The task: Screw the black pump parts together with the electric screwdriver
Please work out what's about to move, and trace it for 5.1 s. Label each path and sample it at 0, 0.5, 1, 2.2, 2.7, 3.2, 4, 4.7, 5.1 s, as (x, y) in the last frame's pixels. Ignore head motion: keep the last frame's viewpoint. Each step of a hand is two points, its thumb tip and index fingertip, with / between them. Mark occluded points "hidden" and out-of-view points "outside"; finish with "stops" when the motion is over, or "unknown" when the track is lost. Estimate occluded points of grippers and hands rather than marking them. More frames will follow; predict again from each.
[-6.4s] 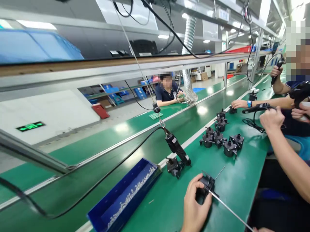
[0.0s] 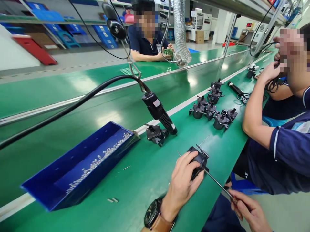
left hand: (200, 171)/(200, 167) (195, 170)/(196, 167) (198, 167)/(197, 164) (196, 163)/(193, 161) (202, 171)/(202, 167) (201, 169)/(200, 167) (200, 166)/(198, 165) (199, 164)/(197, 162) (198, 164)/(196, 162)

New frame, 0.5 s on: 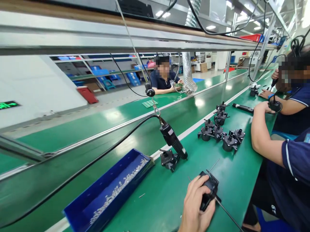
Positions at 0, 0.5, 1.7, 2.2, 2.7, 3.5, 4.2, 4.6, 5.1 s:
black pump housing: (208, 189) (209, 186) (207, 185) (213, 187) (213, 188) (211, 185) (210, 184) stops
red-handled screwdriver: hidden hidden (249, 227) outside outside outside outside outside (251, 224)
left hand: (210, 198)/(210, 195) (213, 195)/(211, 191) (210, 189)/(207, 187) (217, 200)/(216, 195) (215, 197)/(214, 194) (214, 194)/(212, 192) (213, 191)/(210, 189) (212, 191)/(210, 188) (212, 189)/(209, 186)

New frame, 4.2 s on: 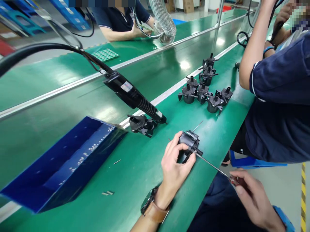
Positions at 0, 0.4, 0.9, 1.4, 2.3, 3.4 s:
black pump housing: (188, 146) (188, 145) (187, 145) (187, 144) (187, 145) (196, 151)
left hand: (191, 151)/(189, 150) (191, 151)/(188, 150) (191, 150)/(187, 148) (191, 150)/(187, 148) (191, 149)/(188, 147) (198, 167)/(200, 165)
right hand: (234, 186)/(228, 175) (228, 185)/(224, 181) (236, 184)/(229, 174) (232, 181)/(228, 177) (232, 183)/(225, 176) (228, 178)/(223, 178)

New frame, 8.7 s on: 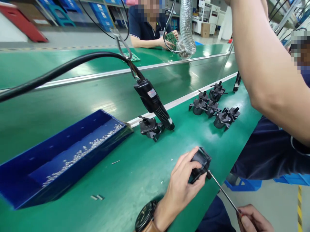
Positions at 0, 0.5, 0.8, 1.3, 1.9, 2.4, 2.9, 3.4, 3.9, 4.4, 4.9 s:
black pump housing: (199, 164) (198, 163) (200, 161) (197, 159) (196, 157) (196, 156) (204, 163) (201, 156) (195, 159) (195, 160) (185, 153)
red-handled screwdriver: hidden hidden hidden (222, 177) (224, 184) (222, 197) (221, 138) (220, 134) (200, 131) (201, 134) (220, 192)
left hand: (201, 172)/(201, 169) (200, 170)/(199, 168) (197, 169)/(198, 168) (196, 169)/(194, 163) (197, 166)/(195, 164) (198, 166)/(195, 163) (198, 174)/(204, 174) (200, 167)/(196, 151) (199, 176)/(195, 166) (195, 172)/(191, 167) (184, 160)/(193, 155)

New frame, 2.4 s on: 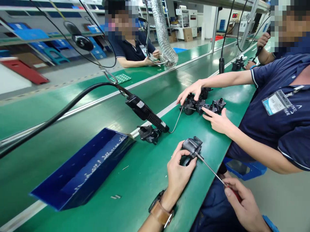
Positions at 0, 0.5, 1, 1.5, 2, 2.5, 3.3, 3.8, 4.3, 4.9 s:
black pump housing: (191, 150) (197, 153) (192, 147) (188, 151) (188, 152) (181, 149) (182, 150) stops
red-handled screwdriver: (220, 180) (208, 129) (204, 125) (188, 127) (189, 129) (218, 176) (215, 177) (214, 175) (216, 175) (218, 173)
left hand: (194, 157)/(191, 155) (194, 163)/(198, 161) (192, 156)/(189, 145) (193, 163)/(190, 157) (190, 161)/(187, 159) (181, 155)/(188, 149) (181, 156)/(188, 150) (181, 156)/(189, 153) (183, 157)/(188, 153) (184, 157)/(190, 154)
right hand: (226, 190)/(222, 184) (199, 150)/(205, 146) (193, 149)/(198, 143) (185, 155)/(194, 147) (192, 144)/(195, 145) (225, 188)/(220, 177) (223, 183)/(216, 179) (222, 186)/(214, 173) (229, 178)/(222, 179) (226, 183)/(220, 175)

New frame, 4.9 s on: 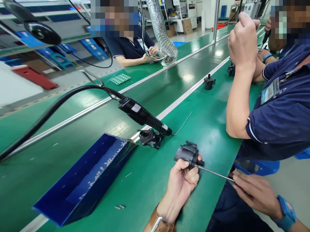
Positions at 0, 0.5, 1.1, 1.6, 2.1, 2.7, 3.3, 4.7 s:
left hand: (189, 163)/(196, 158) (189, 163)/(196, 157) (189, 162)/(195, 158) (188, 162)/(194, 157) (192, 165)/(200, 161) (194, 169)/(201, 164) (193, 168)/(197, 162) (194, 166)/(200, 161)
right hand: (237, 188)/(230, 181) (250, 170)/(242, 177) (251, 176)/(244, 179) (244, 187)/(242, 182) (239, 179)/(232, 184) (238, 181)/(233, 182) (239, 192)/(230, 188) (242, 191)/(235, 182)

